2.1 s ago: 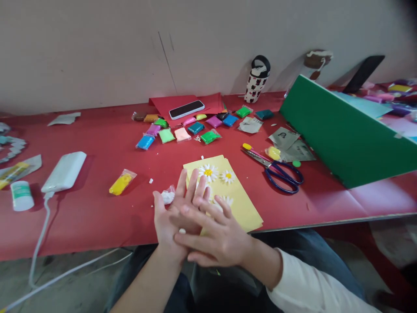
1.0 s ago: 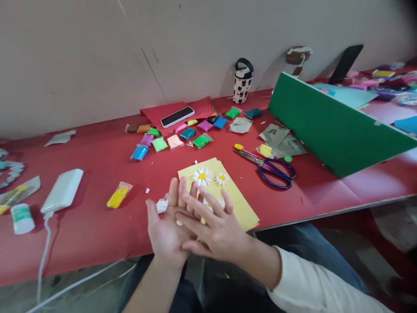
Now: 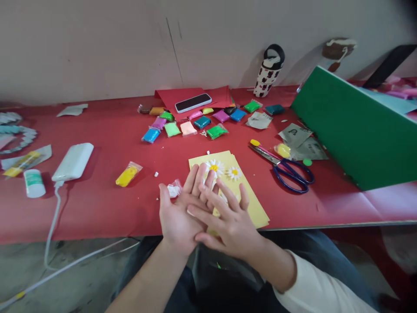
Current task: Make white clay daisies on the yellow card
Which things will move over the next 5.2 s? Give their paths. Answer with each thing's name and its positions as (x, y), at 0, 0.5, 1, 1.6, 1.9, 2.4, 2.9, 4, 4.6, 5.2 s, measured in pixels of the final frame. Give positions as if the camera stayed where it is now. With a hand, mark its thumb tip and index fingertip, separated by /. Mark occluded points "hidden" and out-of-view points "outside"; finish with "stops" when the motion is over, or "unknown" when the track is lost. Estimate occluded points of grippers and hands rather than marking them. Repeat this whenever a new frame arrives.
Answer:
small plastic bag of white clay: (173, 190) (173, 190) (173, 190) (173, 190) (173, 190) (173, 188) (193, 195) (200, 201) (178, 183) (170, 185)
white clay petal: (189, 217) (191, 213) (218, 197) (228, 200) hidden hidden hidden hidden hidden hidden
left hand: (166, 184)/(195, 165) (166, 182)/(196, 165) (214, 206)/(215, 196) (226, 203)/(227, 205) (225, 204)/(227, 209) (172, 193)/(171, 178) (192, 198)/(194, 186) (202, 198)/(184, 168) (185, 187)/(172, 161) (165, 174)/(192, 155)
right hand: (193, 243)/(186, 216) (193, 223)/(187, 210) (216, 200)/(209, 202) (227, 200)/(222, 201) (225, 203)/(221, 204) (242, 187)/(246, 182) (204, 195)/(200, 194) (212, 201)/(212, 205) (237, 181)/(234, 160) (197, 225)/(182, 201)

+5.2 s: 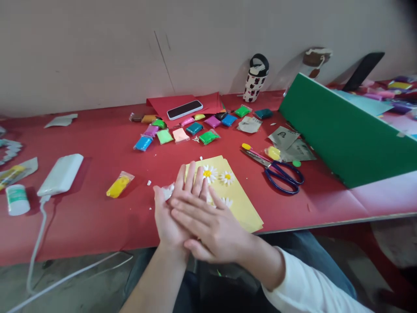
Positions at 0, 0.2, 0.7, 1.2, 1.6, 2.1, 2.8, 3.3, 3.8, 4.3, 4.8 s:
white clay petal: hidden hidden (185, 223) (187, 221) (186, 222) (185, 223) (183, 217) (182, 220) (181, 223) (184, 219) (201, 205)
left hand: (157, 184)/(184, 163) (151, 187)/(180, 164) (149, 189)/(183, 168) (149, 188)/(181, 167) (150, 190)/(181, 167) (150, 188)/(184, 167) (147, 188)/(181, 166) (144, 190)/(178, 166) unknown
right hand: (190, 235)/(174, 211) (193, 246)/(175, 229) (186, 245)/(176, 228) (189, 247)/(179, 227) (184, 258)/(173, 233) (188, 247)/(178, 227) (181, 247)/(175, 220) (180, 244)/(174, 219) (181, 245)/(173, 221) (183, 227)/(177, 214) (204, 200)/(197, 208)

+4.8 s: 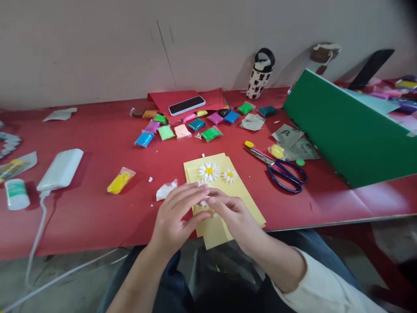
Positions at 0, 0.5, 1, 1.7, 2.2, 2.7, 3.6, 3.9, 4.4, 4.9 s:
white clay petal: (204, 203) (206, 205) (208, 208) (206, 210) (209, 206) hidden hidden (216, 205) (213, 206) (210, 211)
left hand: (208, 210)/(208, 192) (213, 214)/(218, 201) (211, 212)/(214, 198) (213, 211)/(215, 201) (211, 214)/(209, 198) (212, 204)/(212, 212) (215, 206)/(218, 215) (211, 211)/(209, 194) (209, 213)/(208, 201) (211, 219)/(211, 201)
right hand: (208, 197)/(200, 205) (205, 209)/(203, 214) (213, 202)/(208, 207) (212, 209)/(210, 211) (215, 210)/(211, 205) (215, 209)/(210, 207) (211, 210)/(209, 209) (214, 206)/(210, 203) (218, 207)/(215, 205) (218, 210)/(216, 209)

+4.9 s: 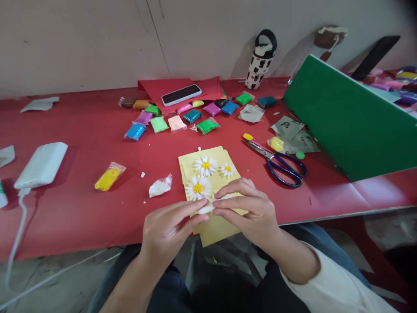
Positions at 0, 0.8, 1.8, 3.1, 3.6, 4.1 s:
left hand: (207, 217)/(207, 199) (214, 210)/(220, 215) (213, 211)/(214, 200) (209, 214)/(216, 204) (208, 212)/(208, 203) (208, 213)/(210, 208)
right hand: (215, 208)/(213, 207) (208, 212)/(207, 211) (212, 207)/(206, 204) (210, 212)/(208, 216) (219, 208)/(217, 208) (216, 212)/(214, 205)

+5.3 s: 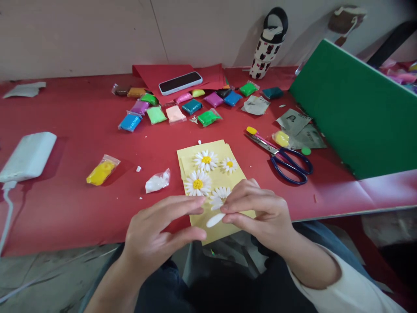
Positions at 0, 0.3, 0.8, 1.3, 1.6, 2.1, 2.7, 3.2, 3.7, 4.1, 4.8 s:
white clay petal: (216, 220) (217, 226) (231, 208) (230, 210) (224, 212) (219, 209) (218, 208) (218, 208) (217, 207) (216, 207) (212, 208)
left hand: (208, 227)/(205, 203) (213, 227)/(211, 209) (200, 223)/(198, 205) (201, 223)/(206, 213) (204, 214)/(208, 212) (212, 215)/(215, 208) (214, 214)/(214, 208) (206, 209)/(209, 206) (206, 208)/(208, 206) (205, 208)/(207, 207) (164, 184)/(161, 166)
right hand: (221, 217)/(221, 215) (223, 223)/(221, 222) (235, 207)/(234, 206) (237, 206)/(233, 206) (230, 206)/(230, 209) (226, 203)/(224, 206) (227, 200)/(229, 205) (225, 202)/(228, 204) (219, 206)/(227, 204) (221, 206)/(229, 207) (239, 186)/(246, 188)

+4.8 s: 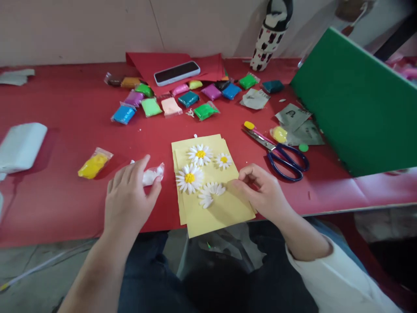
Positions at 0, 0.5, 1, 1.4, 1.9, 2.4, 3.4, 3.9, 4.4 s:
small plastic bag of white clay: (151, 176) (174, 193) (163, 188) (155, 183) (144, 176) (131, 172) (128, 172) (128, 172) hidden
small lump of white clay: hidden hidden hidden hidden (252, 143) (259, 149) (250, 159) hidden hidden
left hand: (157, 179)/(154, 161) (184, 198)/(174, 164) (184, 190)/(175, 162) (187, 196)/(195, 181) (170, 173)/(128, 146) (135, 177)/(119, 158) (146, 180)/(113, 161) (147, 178)/(118, 159) (153, 176)/(138, 162)
right hand: (232, 182)/(240, 185) (193, 199)/(180, 196) (188, 194)/(190, 197) (191, 202)/(192, 203) (260, 143)/(255, 151) (264, 149)/(260, 152) (248, 159)/(245, 152) (242, 161)/(241, 154) unknown

